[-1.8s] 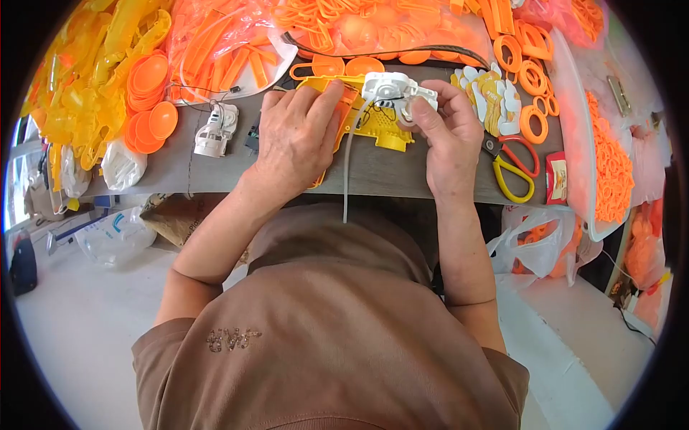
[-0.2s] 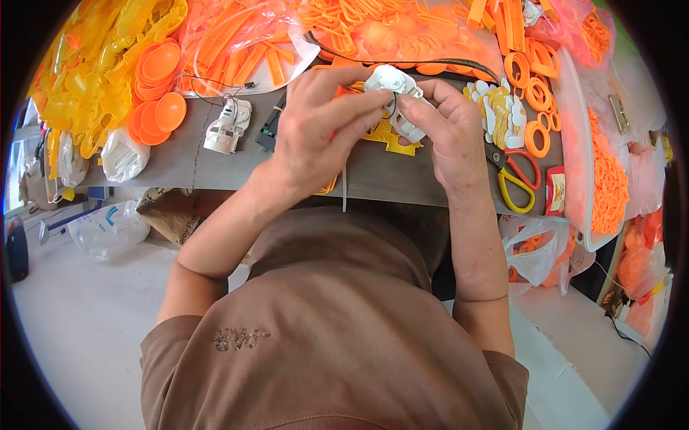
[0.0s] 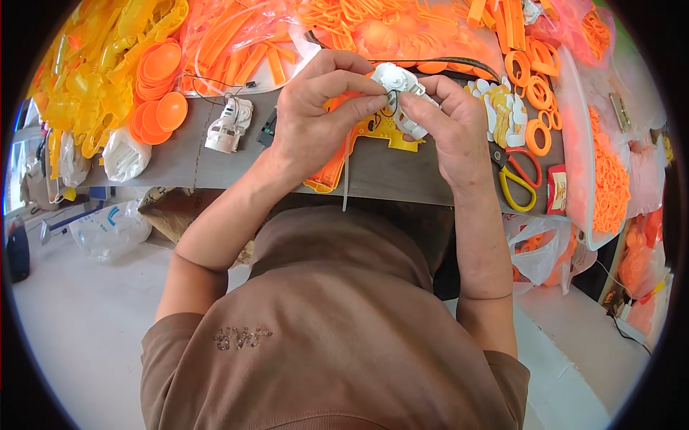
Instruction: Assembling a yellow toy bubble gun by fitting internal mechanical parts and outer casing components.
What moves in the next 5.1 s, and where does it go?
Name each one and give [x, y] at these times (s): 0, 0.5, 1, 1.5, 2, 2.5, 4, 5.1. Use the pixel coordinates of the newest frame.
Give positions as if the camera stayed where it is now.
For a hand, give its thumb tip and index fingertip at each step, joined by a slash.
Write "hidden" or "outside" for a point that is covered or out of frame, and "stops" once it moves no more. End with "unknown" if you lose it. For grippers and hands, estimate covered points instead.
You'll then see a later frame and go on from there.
white bubble motor unit with clear tube: [403, 95] [405, 96] [409, 110] [396, 114] [380, 92] [375, 77] [411, 101] [417, 97]
yellow casing half with orange battery compartment: [350, 127] [350, 127] [350, 127] [350, 127] [362, 127] [353, 122] [363, 111] [363, 111]
left hand: [380, 108]/[379, 92] [378, 118]/[380, 106] [379, 112]/[395, 90] [365, 119]/[398, 82] [365, 113]/[386, 70] [357, 104]/[375, 53] [389, 112]/[404, 77] [366, 226]/[370, 213]
right hand: [403, 97]/[397, 87] [403, 98]/[399, 90] [391, 110]/[395, 101] [403, 164]/[423, 97] [407, 147]/[421, 75] [395, 144]/[444, 65] [422, 140]/[446, 96] [528, 181]/[529, 152]

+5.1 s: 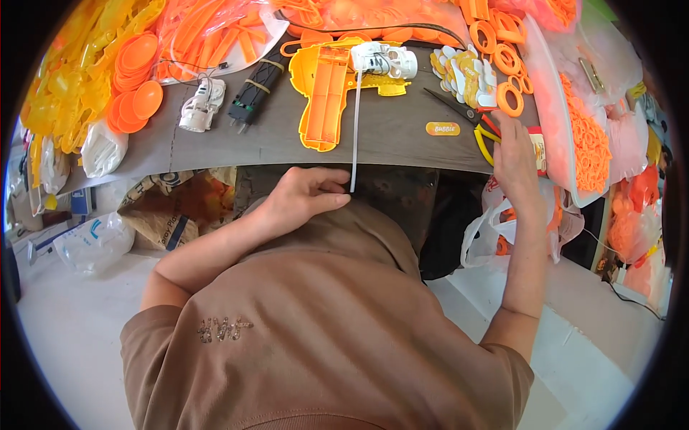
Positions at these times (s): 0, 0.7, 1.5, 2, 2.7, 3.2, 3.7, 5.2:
scissors with red and yellow handles: [477, 119] [403, 214] [392, 211] [499, 140] [490, 123] stops
left hand: [343, 197]/[346, 185] [359, 183]/[375, 173] [349, 198]/[361, 181] [103, 146]/[98, 144] [339, 168]/[353, 150] [385, 140]/[386, 129] [385, 142]/[388, 128] [388, 109]/[385, 102]
right hand: [504, 143]/[501, 114] [394, 249]/[399, 194] [379, 240]/[390, 196] [508, 157]/[500, 127] [356, 165]/[365, 156] [497, 87]/[498, 83] [546, 53]/[547, 48] [417, 105]/[405, 75]

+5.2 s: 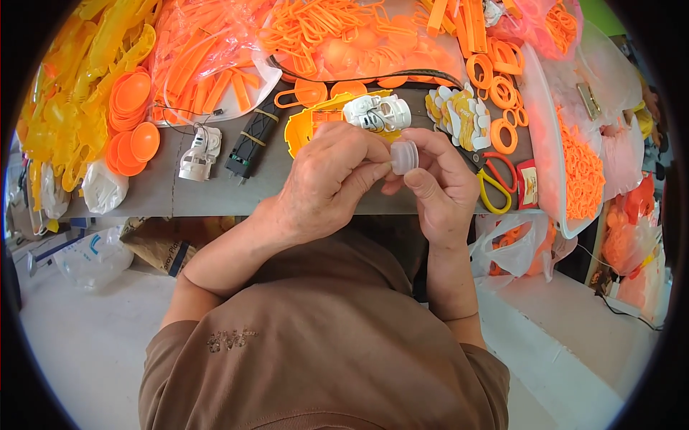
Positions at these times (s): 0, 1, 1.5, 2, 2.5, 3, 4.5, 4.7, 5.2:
translucent round bottle connector cap: [404, 157] [397, 170] [400, 179] [386, 198] [391, 157] [390, 151] [384, 149] stops
left hand: [383, 170]/[380, 166] [372, 172]/[377, 169] [382, 189]/[399, 161] [376, 215]/[396, 182] [374, 166]/[399, 141] [372, 158]/[394, 131] [374, 145]/[393, 136] [370, 143]/[392, 134] [363, 149]/[391, 136]
right hand: [411, 173]/[401, 132] [378, 190]/[408, 147] [383, 197]/[405, 164] [398, 201]/[396, 195] [457, 177]/[451, 168] [397, 158]/[389, 161] [393, 169]/[384, 142] [391, 170]/[383, 142] [408, 160]/[385, 137]

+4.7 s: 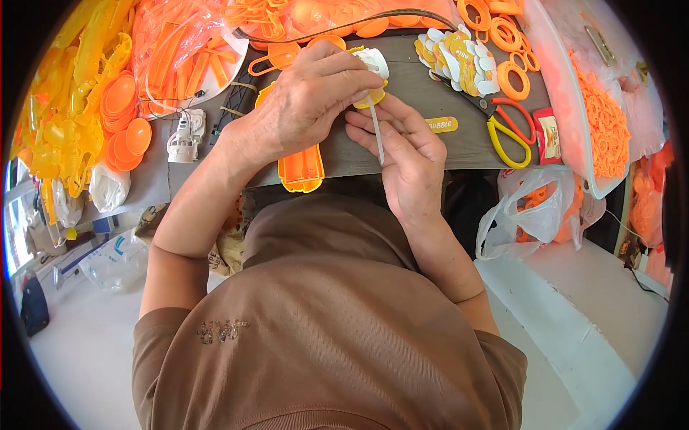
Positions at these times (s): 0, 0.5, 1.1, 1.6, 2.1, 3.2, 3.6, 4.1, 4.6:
left hand: [354, 95]/[377, 82] [348, 103]/[376, 84] [316, 140]/[304, 87] [339, 95]/[343, 84] [339, 97]/[343, 83] [316, 119]/[313, 86] [311, 120]/[309, 90] [311, 116]/[310, 83] [309, 149]/[292, 91]
right hand: [384, 123]/[372, 94] [400, 108]/[372, 88] [361, 105]/[386, 71] [362, 106]/[394, 63] [360, 108]/[391, 64] [355, 61]/[367, 47] [334, 68]/[341, 61] [355, 63]/[358, 53] [592, 107]/[594, 110]

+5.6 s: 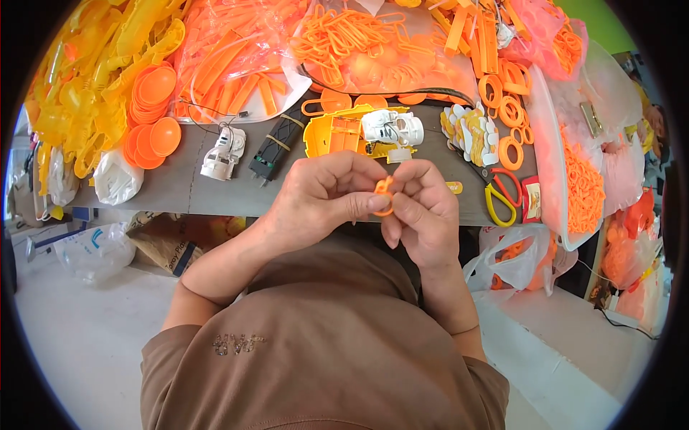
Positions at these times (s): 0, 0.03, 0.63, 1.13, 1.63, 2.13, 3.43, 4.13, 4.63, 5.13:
orange ring trigger: [382, 198] [379, 202] [371, 179] [367, 163] [372, 163] stops
black battery pack with rubber bands: [278, 145] [278, 145] [278, 145] [278, 145] [278, 145] [278, 145] [326, 79] [294, 101] [296, 119] [289, 111]
left hand: [380, 193]/[385, 181] [379, 195]/[383, 184] [356, 176]/[351, 159] [351, 185]/[365, 137] [366, 189]/[370, 157] [277, 150]/[260, 112] [345, 111]/[334, 77] [317, 125]/[295, 101] [329, 135]/[300, 109] [317, 129]/[283, 104]
right hand: [408, 194]/[404, 175] [398, 198]/[398, 180] [368, 191]/[373, 177] [377, 183]/[380, 178] [385, 187]/[384, 179] [368, 214]/[377, 176] [337, 218]/[342, 184] [339, 228]/[328, 192] [341, 229]/[330, 194] [337, 233]/[327, 197]

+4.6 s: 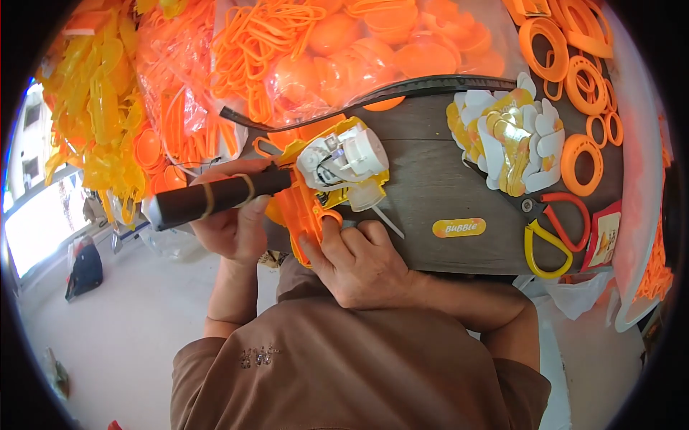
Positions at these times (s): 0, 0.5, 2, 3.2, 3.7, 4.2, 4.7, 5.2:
black battery pack with rubber bands: [220, 196] [209, 191] [266, 178] [188, 284] [188, 284] [188, 284] hidden hidden
yellow vented outer casing half: hidden hidden hidden [150, 233] [241, 241] [314, 227] [304, 175] [325, 186]
left hand: [265, 195]/[228, 174] [245, 197]/[213, 173] [266, 208]/[248, 187] [144, 233]/[118, 233] [273, 344]/[270, 351] [312, 262]/[290, 191] [307, 211]/[274, 146] [319, 213]/[295, 150]
right hand: [325, 266]/[308, 233] [319, 271]/[305, 237] [343, 238]/[331, 214] [342, 281]/[341, 213] [286, 294]/[269, 265] [311, 287]/[308, 265] [413, 188]/[427, 135] [413, 211]/[421, 156]

